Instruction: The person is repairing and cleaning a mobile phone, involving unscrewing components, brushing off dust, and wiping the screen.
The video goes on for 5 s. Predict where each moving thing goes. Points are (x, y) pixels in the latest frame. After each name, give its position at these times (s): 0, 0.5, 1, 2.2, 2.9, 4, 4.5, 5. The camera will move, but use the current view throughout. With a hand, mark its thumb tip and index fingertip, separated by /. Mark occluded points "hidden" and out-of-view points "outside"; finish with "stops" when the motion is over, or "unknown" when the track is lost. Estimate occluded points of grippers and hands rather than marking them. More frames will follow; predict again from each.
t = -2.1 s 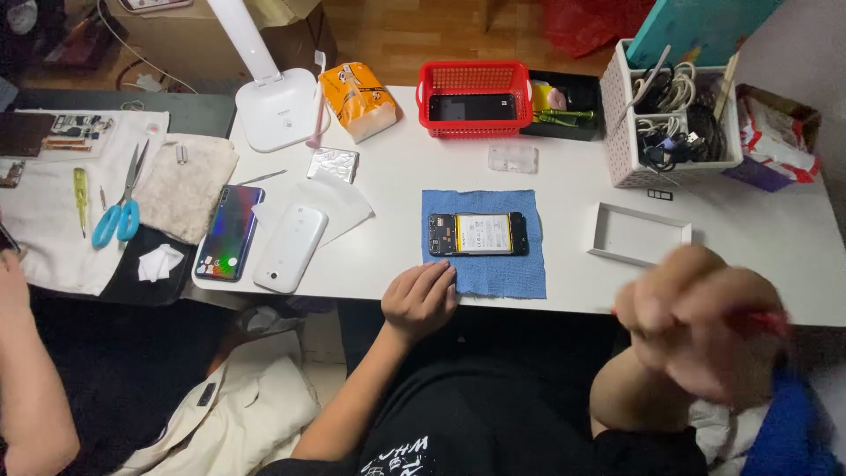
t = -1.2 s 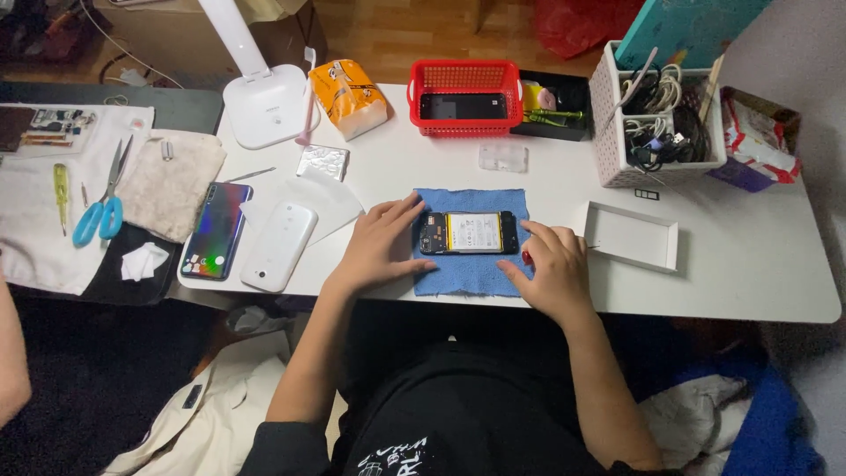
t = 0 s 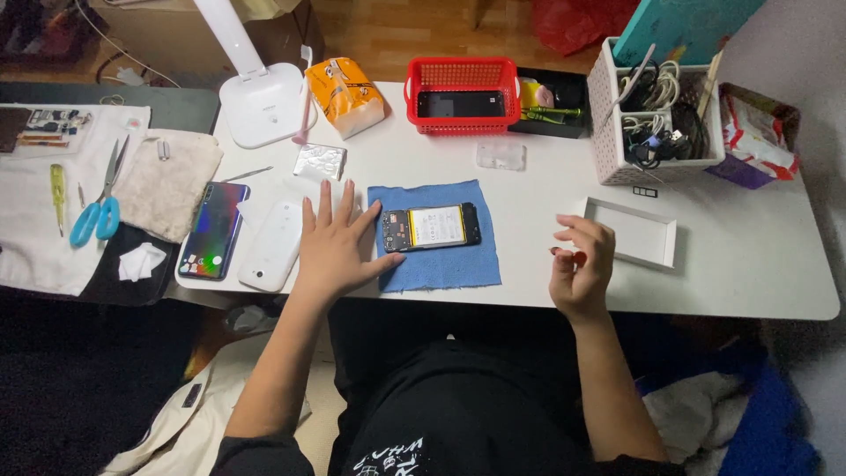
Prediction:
red precision screwdriver: (575, 257) (533, 137) (521, 149) (528, 148) (504, 158) stops
left hand: (405, 258)/(376, 204) (451, 252)/(434, 207) (451, 250)/(433, 206) (451, 249)/(432, 206) (482, 193)/(471, 182) (474, 191)/(469, 187) (475, 191)/(470, 187) (477, 196)/(463, 173)
right hand: (563, 255)/(558, 241) (547, 112)/(535, 137) (526, 134)/(521, 146) (537, 130)/(532, 144) (535, 127)/(510, 148) (529, 133)/(507, 154) stops

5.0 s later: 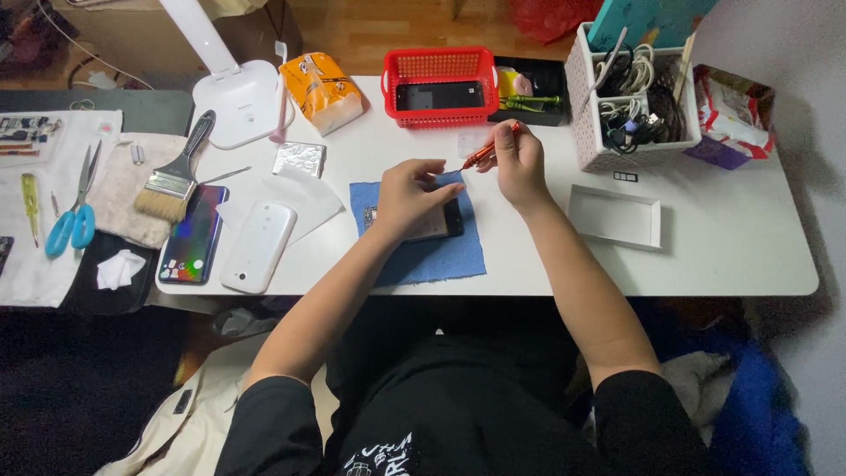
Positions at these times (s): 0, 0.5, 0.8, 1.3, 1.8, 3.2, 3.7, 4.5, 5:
red precision screwdriver: (485, 151) (479, 167) (476, 168) (473, 170) (471, 170) (461, 172) stops
left hand: (460, 187)/(445, 163) (468, 248)/(454, 217) stops
right hand: (505, 124)/(486, 148) (484, 142)/(479, 166) (479, 144)/(474, 168) (474, 146)/(471, 168) (472, 148)/(470, 169) (441, 169)/(437, 139) (446, 169)/(445, 140) stops

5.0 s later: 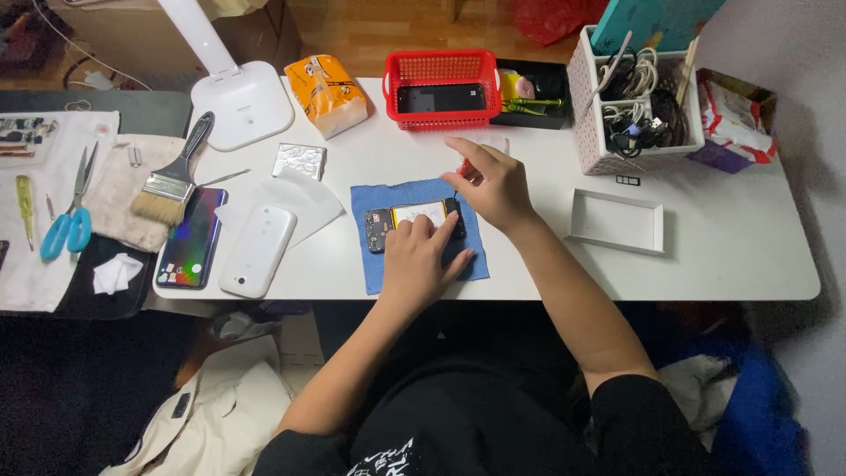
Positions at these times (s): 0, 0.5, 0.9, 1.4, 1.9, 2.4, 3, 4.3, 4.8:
red precision screwdriver: (464, 171) (464, 170) (532, 131) (507, 141) (512, 137) (494, 159) (471, 180) (460, 191) (452, 209)
left hand: (466, 250)/(452, 219) (467, 250)/(453, 218) (466, 251)/(453, 218) (466, 250)/(453, 219) (465, 251)/(452, 220) (457, 254)/(450, 227) (452, 260)/(456, 247) stops
right hand: (447, 174)/(447, 138) (444, 173)/(445, 136) (517, 123)/(539, 103) (493, 138)/(506, 122) (501, 131)/(518, 105) (477, 150)/(494, 113) (449, 177)/(453, 151) (437, 188)/(441, 161) (434, 207)/(426, 191)

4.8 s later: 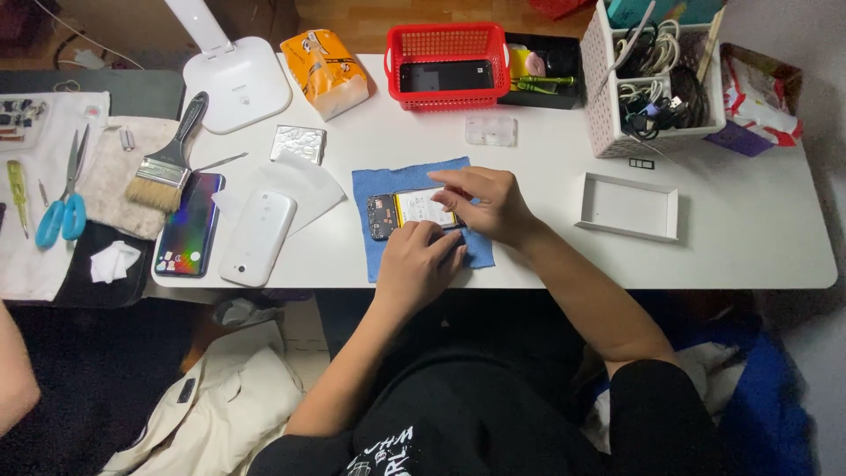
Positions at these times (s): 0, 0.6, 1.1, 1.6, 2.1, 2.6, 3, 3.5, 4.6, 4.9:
right hand: (438, 194)/(429, 177) (444, 176)/(443, 158) (445, 175)/(444, 159) (440, 186)/(427, 165) (450, 195)/(447, 169) (450, 204)/(445, 181) (452, 197)/(442, 176) (448, 201)/(441, 184) (445, 206)/(444, 180) (460, 197)/(440, 166)

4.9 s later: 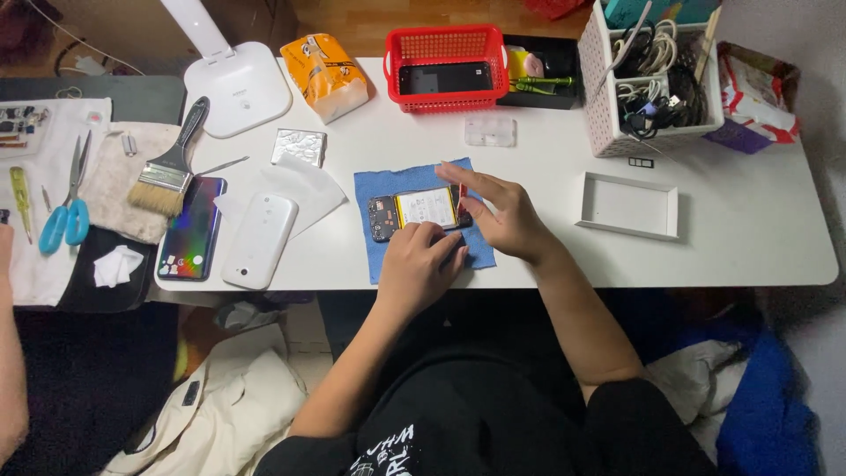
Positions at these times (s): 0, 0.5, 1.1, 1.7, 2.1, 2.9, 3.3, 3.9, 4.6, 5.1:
red precision screwdriver: (461, 194) (456, 196) (454, 199) (458, 198) (455, 197) (534, 118) (513, 123) (511, 131) (496, 144) (482, 155)
left hand: (461, 250)/(459, 237) (462, 250)/(459, 236) (462, 250)/(458, 236) (461, 249)/(458, 235) (461, 250)/(458, 235) (461, 251)/(458, 237) (462, 250)/(459, 236) (462, 251)/(458, 236) (454, 213)/(448, 197) (456, 206)/(455, 198)
right hand: (460, 196)/(440, 166) (445, 200)/(428, 181) (448, 202)/(438, 184) (451, 201)/(445, 183) (450, 203)/(438, 181) (518, 117)/(545, 83) (498, 123)/(509, 115) (495, 128)/(498, 126) (489, 135)/(506, 109) (473, 150)/(486, 123)

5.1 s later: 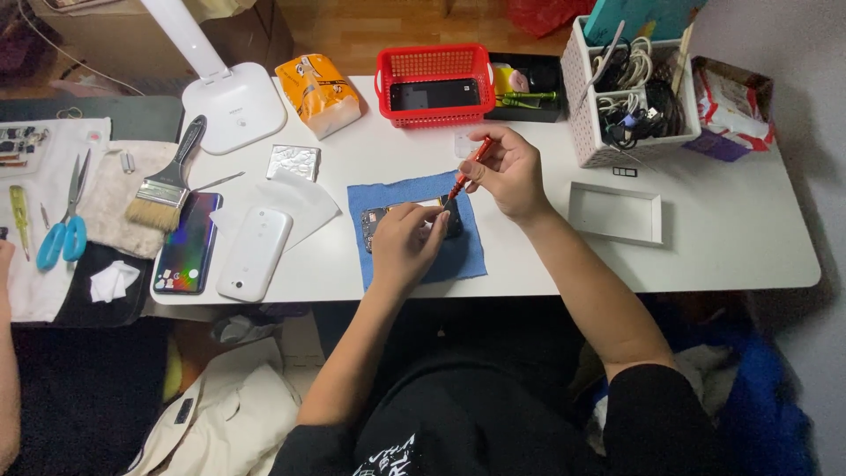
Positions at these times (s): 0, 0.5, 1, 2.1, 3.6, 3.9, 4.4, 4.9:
left hand: (445, 217)/(444, 208) (433, 210)/(433, 203) (432, 216)/(428, 206) (436, 219)/(430, 199) (432, 215)/(432, 196) (430, 216)/(430, 192) (422, 215)/(424, 192) (420, 213)/(419, 191)
right hand: (460, 162)/(472, 136) (469, 152)/(480, 134) (464, 157)/(475, 139) (463, 163)/(477, 145) (458, 172)/(470, 153) (461, 168)/(473, 150) (459, 170)/(471, 153) (453, 178)/(465, 162)

